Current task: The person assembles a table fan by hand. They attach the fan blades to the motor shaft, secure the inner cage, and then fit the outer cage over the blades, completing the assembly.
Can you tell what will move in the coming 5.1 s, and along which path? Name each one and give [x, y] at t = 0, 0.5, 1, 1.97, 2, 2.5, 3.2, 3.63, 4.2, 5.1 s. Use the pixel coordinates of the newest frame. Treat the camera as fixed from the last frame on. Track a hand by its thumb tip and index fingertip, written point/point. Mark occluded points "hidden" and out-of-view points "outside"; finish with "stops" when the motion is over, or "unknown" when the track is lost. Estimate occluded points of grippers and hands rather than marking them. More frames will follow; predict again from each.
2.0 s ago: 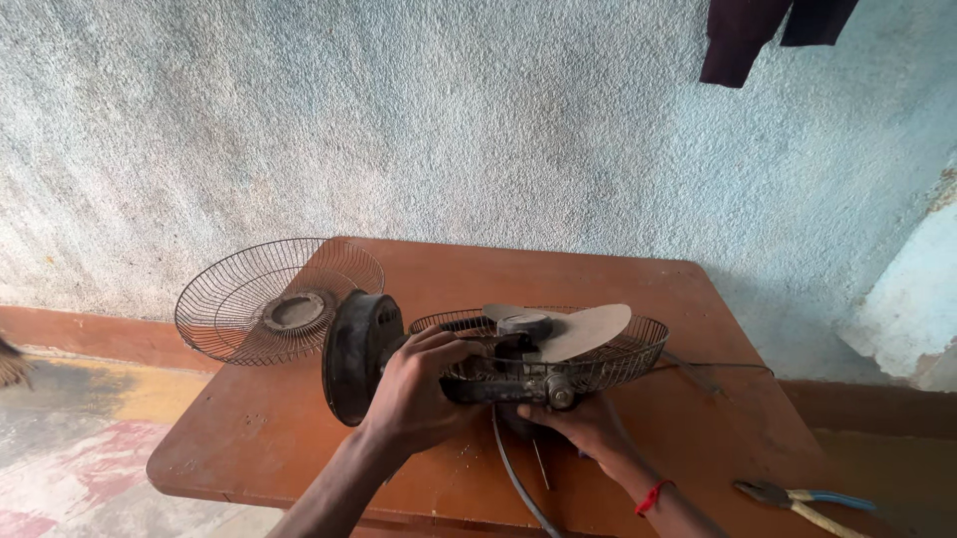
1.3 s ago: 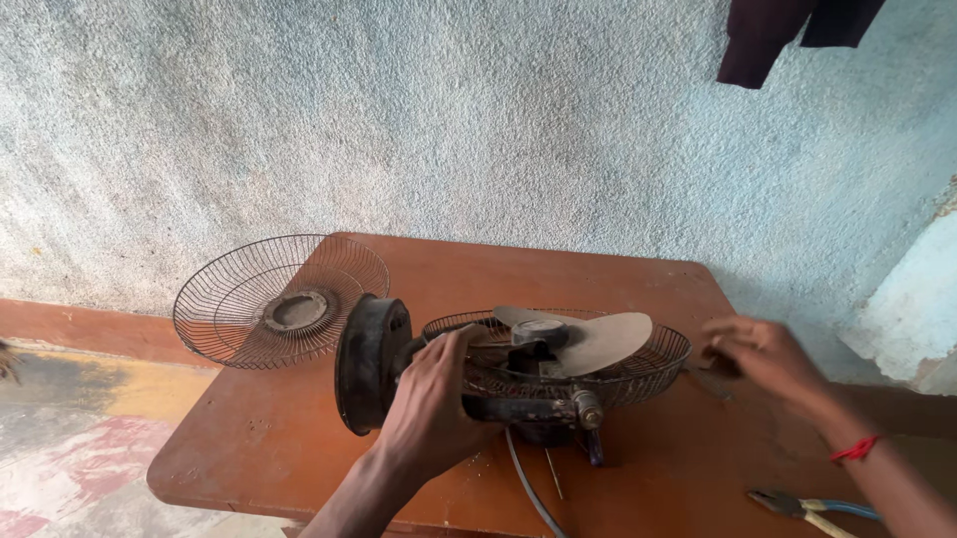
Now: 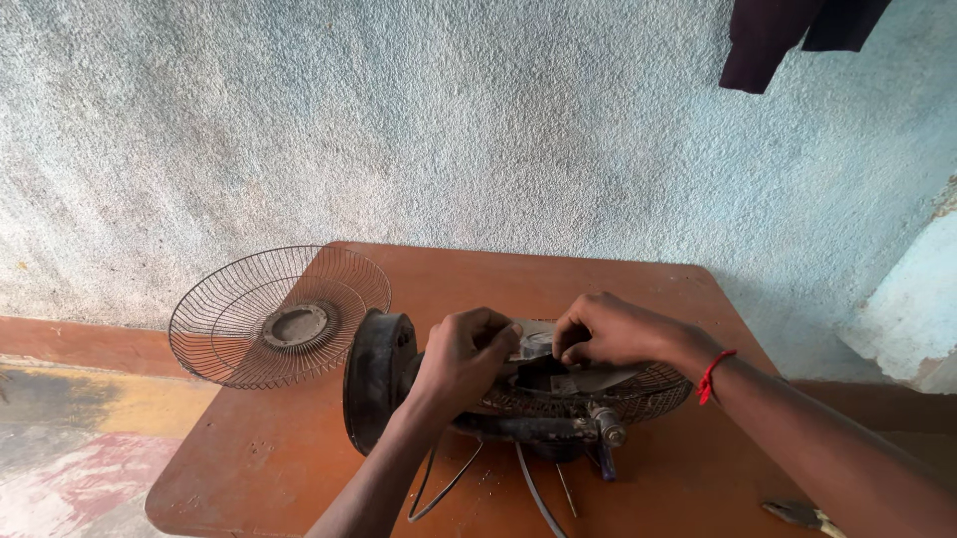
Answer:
left hand: [516, 329]/[511, 332] [534, 370]/[523, 340] [507, 373]/[517, 353] [550, 337]/[521, 351] [547, 334]/[522, 348] [524, 352]/[517, 332] [525, 350]/[519, 331] [527, 351]/[519, 331] [526, 331]/[523, 322] [539, 336]/[541, 329]
right hand: [568, 359]/[560, 357] [558, 362]/[557, 356] [556, 355]/[550, 348] [565, 352]/[564, 344] [565, 353]/[563, 345] [565, 348]/[560, 343] [558, 354]/[558, 350] [564, 357]/[560, 354] [559, 343]/[556, 340] [558, 336]/[551, 329]

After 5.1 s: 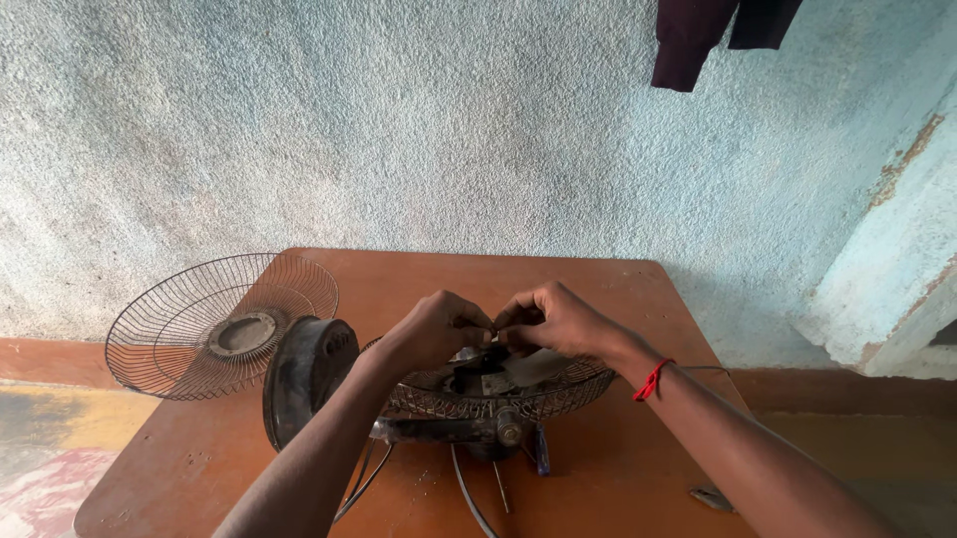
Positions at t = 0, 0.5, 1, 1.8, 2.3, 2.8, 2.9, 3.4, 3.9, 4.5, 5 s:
left hand: [485, 338]/[488, 330] [490, 332]/[488, 331] [487, 338]/[492, 323] [483, 343]/[492, 330] [480, 343]/[486, 324] [485, 340]/[495, 340] [485, 344]/[495, 344] [487, 349]/[497, 344] [491, 349]/[499, 349] [489, 334]/[477, 321] [484, 322]/[476, 312]
right hand: [503, 336]/[498, 329] [506, 328]/[505, 324] [506, 333]/[502, 326] [496, 350]/[507, 336] [500, 350]/[507, 336] [514, 340]/[521, 328] [517, 339]/[522, 326] [530, 337]/[522, 321] [528, 335]/[521, 323] [512, 349]/[506, 336] [496, 334]/[493, 329]

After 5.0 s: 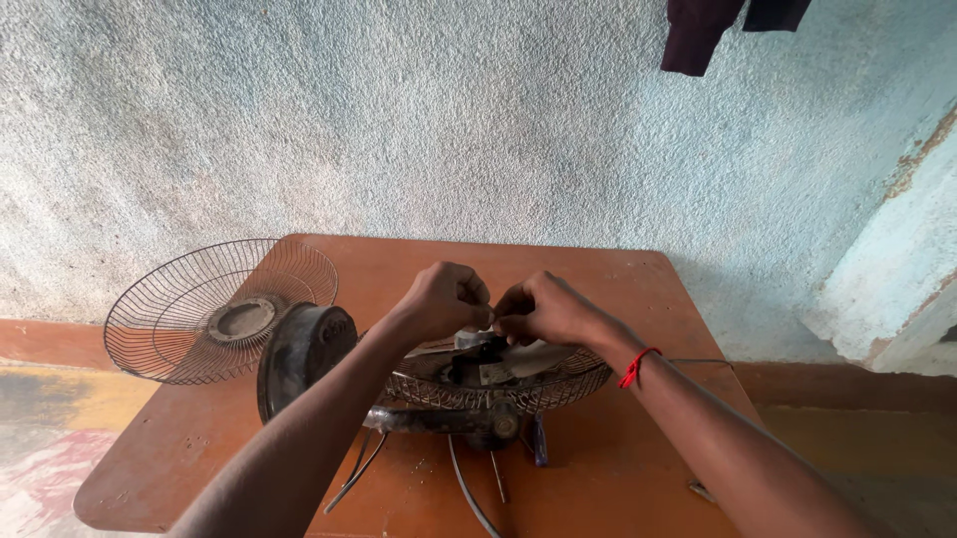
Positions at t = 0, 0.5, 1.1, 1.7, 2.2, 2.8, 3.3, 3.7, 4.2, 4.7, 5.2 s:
left hand: [487, 315]/[479, 305] [480, 318]/[481, 303] [466, 364]/[454, 364] [445, 463]/[437, 408] [428, 464]/[433, 433] [445, 480]/[436, 435] [464, 495]/[437, 427] [423, 420]/[420, 366] [426, 412]/[431, 400] [425, 413]/[427, 392] [428, 417]/[417, 379]
right hand: [499, 327]/[496, 321] [500, 320]/[491, 319] [580, 293]/[580, 321] [585, 332]/[585, 352] [595, 351]/[594, 370] [584, 354]/[584, 367] [584, 349]/[584, 367] [585, 339]/[584, 355] [574, 337]/[572, 354] [569, 337]/[569, 348] [559, 351]/[560, 358]

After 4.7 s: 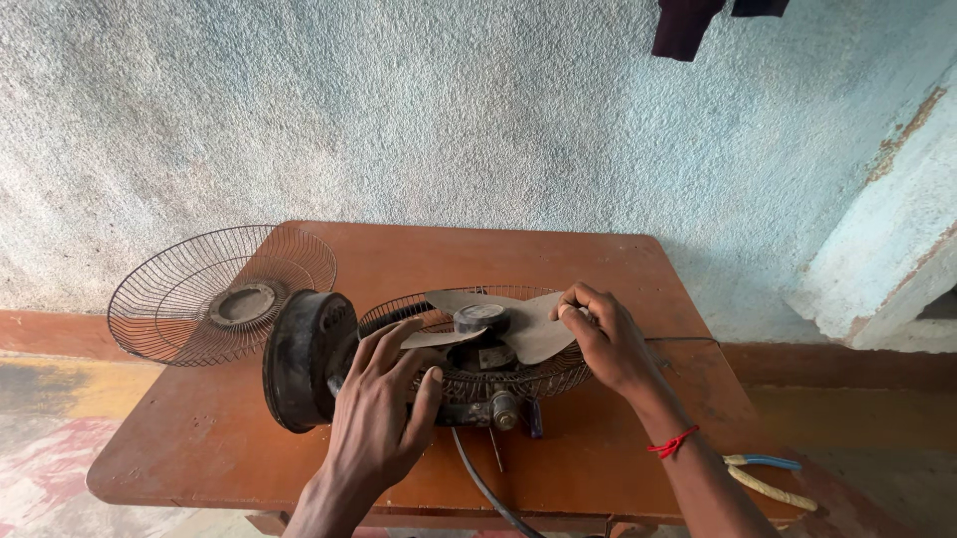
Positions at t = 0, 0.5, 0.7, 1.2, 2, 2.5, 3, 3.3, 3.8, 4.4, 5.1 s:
left hand: [433, 373]/[432, 356] [435, 377]/[423, 345] [435, 377]/[424, 342] [442, 367]/[434, 336] [464, 333]/[454, 316] [460, 334]/[455, 323] [461, 331]/[454, 315] [461, 332]/[454, 319] [459, 335]/[453, 325] [439, 357]/[435, 362] [441, 330]/[459, 330]
right hand: [563, 307]/[562, 319] [553, 321]/[554, 329] [551, 326]/[550, 330] [547, 332]/[548, 323] [540, 327]/[544, 320] [509, 326]/[507, 319] [500, 330]/[495, 323] [504, 324]/[500, 320] [529, 311]/[530, 306] [554, 314]/[567, 320] [562, 306]/[565, 313]

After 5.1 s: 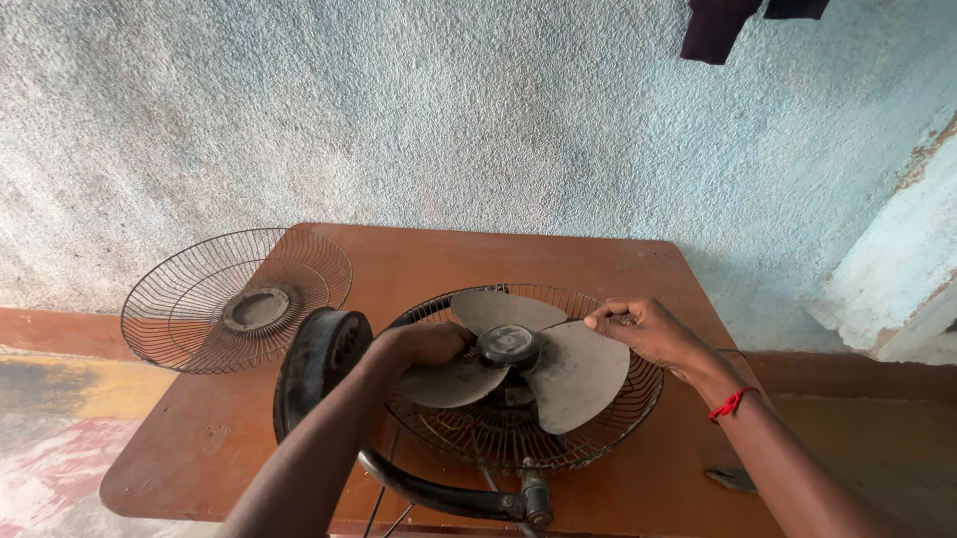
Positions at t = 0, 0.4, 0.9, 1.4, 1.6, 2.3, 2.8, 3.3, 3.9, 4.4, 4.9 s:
left hand: [458, 345]/[476, 345] [463, 351]/[467, 351] [464, 364]/[475, 363] [466, 366]/[474, 361] [466, 368]/[462, 364] [447, 358]/[448, 353] [470, 338]/[469, 330] [527, 394]/[528, 394] [519, 397]/[517, 381] [525, 393]/[517, 378] [509, 384]/[511, 368]
right hand: [588, 325]/[590, 331] [590, 317]/[591, 319] [585, 314]/[592, 333] [583, 313]/[595, 336] [585, 310]/[588, 330] [577, 308]/[584, 324] [584, 310]/[598, 323] [583, 309]/[619, 338] [589, 307]/[603, 324] [587, 305]/[606, 337] [588, 306]/[609, 335]

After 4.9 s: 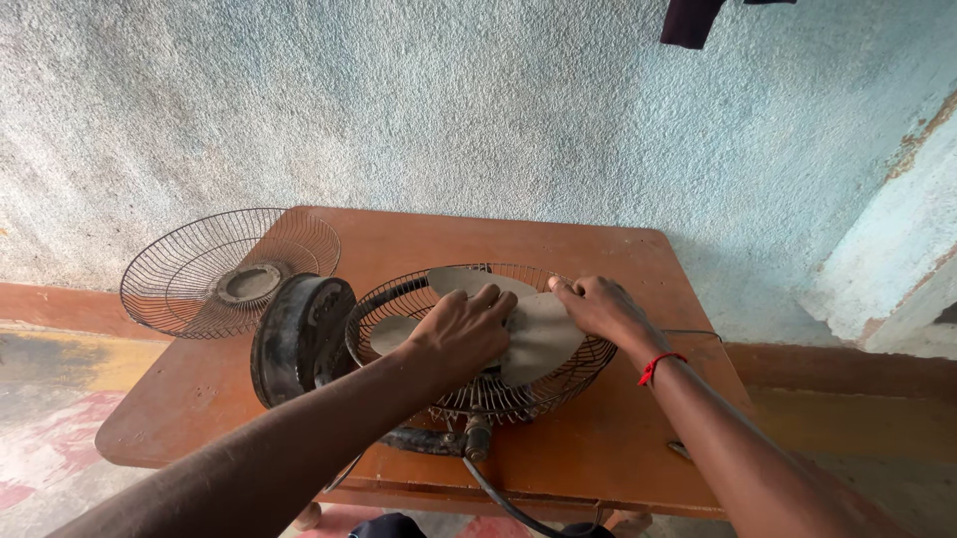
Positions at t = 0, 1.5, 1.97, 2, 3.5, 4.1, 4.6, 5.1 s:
left hand: [472, 350]/[474, 335] [432, 311]/[418, 323] [393, 322]/[389, 309] [390, 323]/[386, 312] [369, 351]/[364, 334] [406, 448]/[409, 382] [412, 421]/[406, 379] [410, 412]/[404, 374]
right hand: [553, 280]/[575, 309] [560, 286]/[577, 305] [587, 267]/[584, 290] [587, 268]/[584, 289] [587, 273]/[583, 307] [589, 299]/[581, 302] [571, 369]/[562, 355] [493, 399]/[499, 371]

